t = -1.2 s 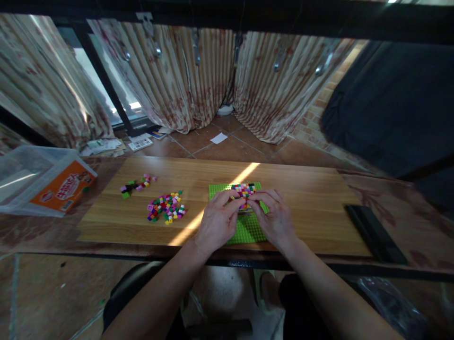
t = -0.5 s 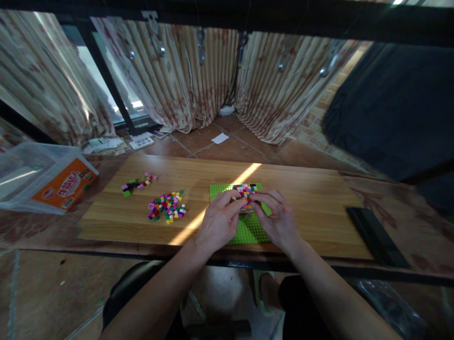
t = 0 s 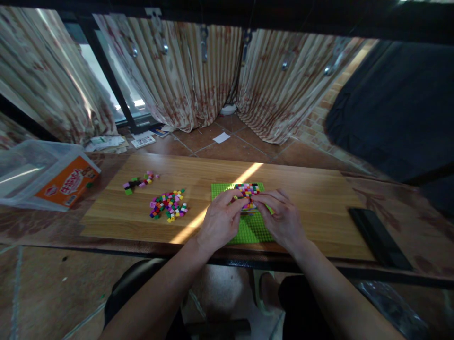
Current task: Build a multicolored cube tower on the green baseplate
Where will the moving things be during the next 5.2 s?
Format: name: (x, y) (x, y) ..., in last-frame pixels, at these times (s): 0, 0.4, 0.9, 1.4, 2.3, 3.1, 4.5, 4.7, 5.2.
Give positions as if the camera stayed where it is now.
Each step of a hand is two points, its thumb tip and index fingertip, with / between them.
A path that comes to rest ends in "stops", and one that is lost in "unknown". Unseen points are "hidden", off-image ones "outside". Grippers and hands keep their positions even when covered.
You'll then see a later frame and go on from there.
left hand: (242, 208)/(252, 203) (243, 209)/(252, 203) (242, 209)/(251, 203) (242, 209)/(252, 203) (238, 204)/(245, 197) (204, 191)/(210, 185) (230, 204)/(232, 203) (241, 205)/(243, 205) (245, 203)/(247, 201)
right hand: (256, 203)/(247, 199) (254, 204)/(248, 201) (256, 200)/(252, 199) (254, 202)/(247, 204) (255, 198)/(256, 186) (266, 190)/(264, 185) (270, 188)/(265, 190) stops

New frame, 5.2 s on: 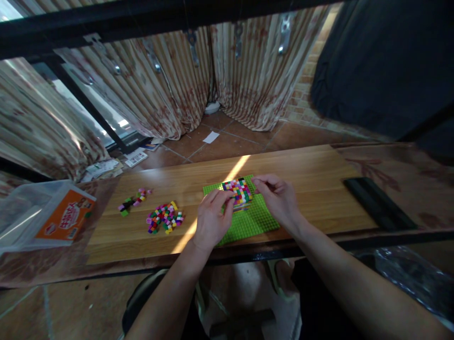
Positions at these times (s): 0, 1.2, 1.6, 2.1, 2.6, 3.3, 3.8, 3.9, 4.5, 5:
left hand: (233, 200)/(236, 198) (232, 198)/(231, 191) (231, 199)/(231, 193) (233, 199)/(230, 191) (234, 198)/(229, 191) (232, 197)/(229, 190) (166, 203)/(171, 198) (167, 207)/(171, 202) (176, 207)/(182, 204) (188, 203)/(191, 200)
right hand: (255, 181)/(251, 184) (242, 199)/(232, 199) (243, 198)/(234, 200) (245, 199)/(233, 200) (239, 195)/(240, 181) (240, 194)/(239, 183) (248, 187)/(248, 183) stops

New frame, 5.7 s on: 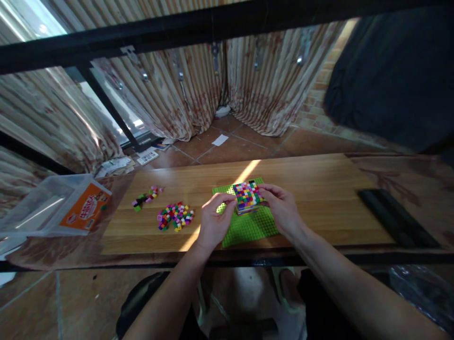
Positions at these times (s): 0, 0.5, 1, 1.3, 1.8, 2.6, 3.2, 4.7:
left hand: (235, 203)/(237, 201) (243, 203)/(243, 201) (245, 201)/(236, 197) (245, 200)/(235, 197) (218, 190)/(215, 191) (191, 213)/(195, 212) (223, 199)/(224, 199) (230, 196)/(226, 199)
right hand: (258, 189)/(257, 188) (257, 189)/(256, 189) (257, 190)/(256, 189) (257, 190)/(256, 188) (257, 190)/(254, 191) (253, 193)/(250, 196) stops

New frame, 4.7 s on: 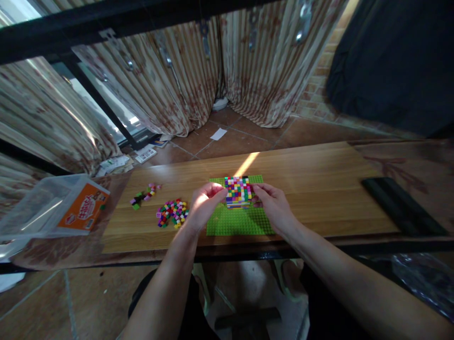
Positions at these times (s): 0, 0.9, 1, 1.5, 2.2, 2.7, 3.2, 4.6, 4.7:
left hand: (228, 191)/(224, 194) (229, 193)/(225, 193) (229, 193)/(225, 193) (230, 193)/(225, 194) (202, 192)/(202, 194) (187, 214)/(188, 212) (194, 215)/(192, 213) (243, 200)/(245, 202) (243, 200)/(244, 202)

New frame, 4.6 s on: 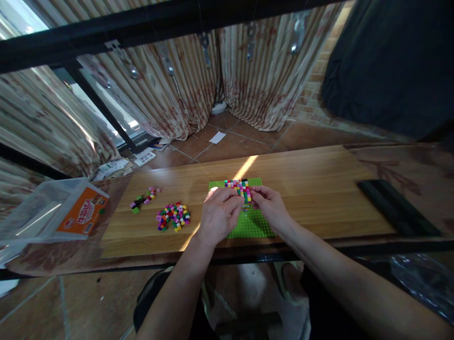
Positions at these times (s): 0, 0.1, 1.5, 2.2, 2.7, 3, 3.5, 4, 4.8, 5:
left hand: (242, 203)/(244, 205) (242, 202)/(243, 204) (241, 207)/(244, 200) (178, 213)/(183, 212) (186, 217)/(189, 218) (189, 217)/(193, 216) (202, 204)/(205, 203) (227, 199)/(229, 196) (239, 201)/(243, 199) (239, 199)/(242, 200)

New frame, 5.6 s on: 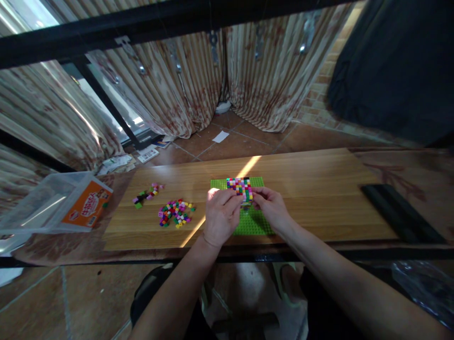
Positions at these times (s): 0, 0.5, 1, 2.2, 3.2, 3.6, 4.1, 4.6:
left hand: (240, 202)/(245, 200) (236, 204)/(241, 197) (189, 205)/(194, 203) (207, 205)/(210, 206) (233, 201)/(233, 196) (237, 201)/(238, 202) (237, 201)/(238, 194) (237, 200)/(238, 194)

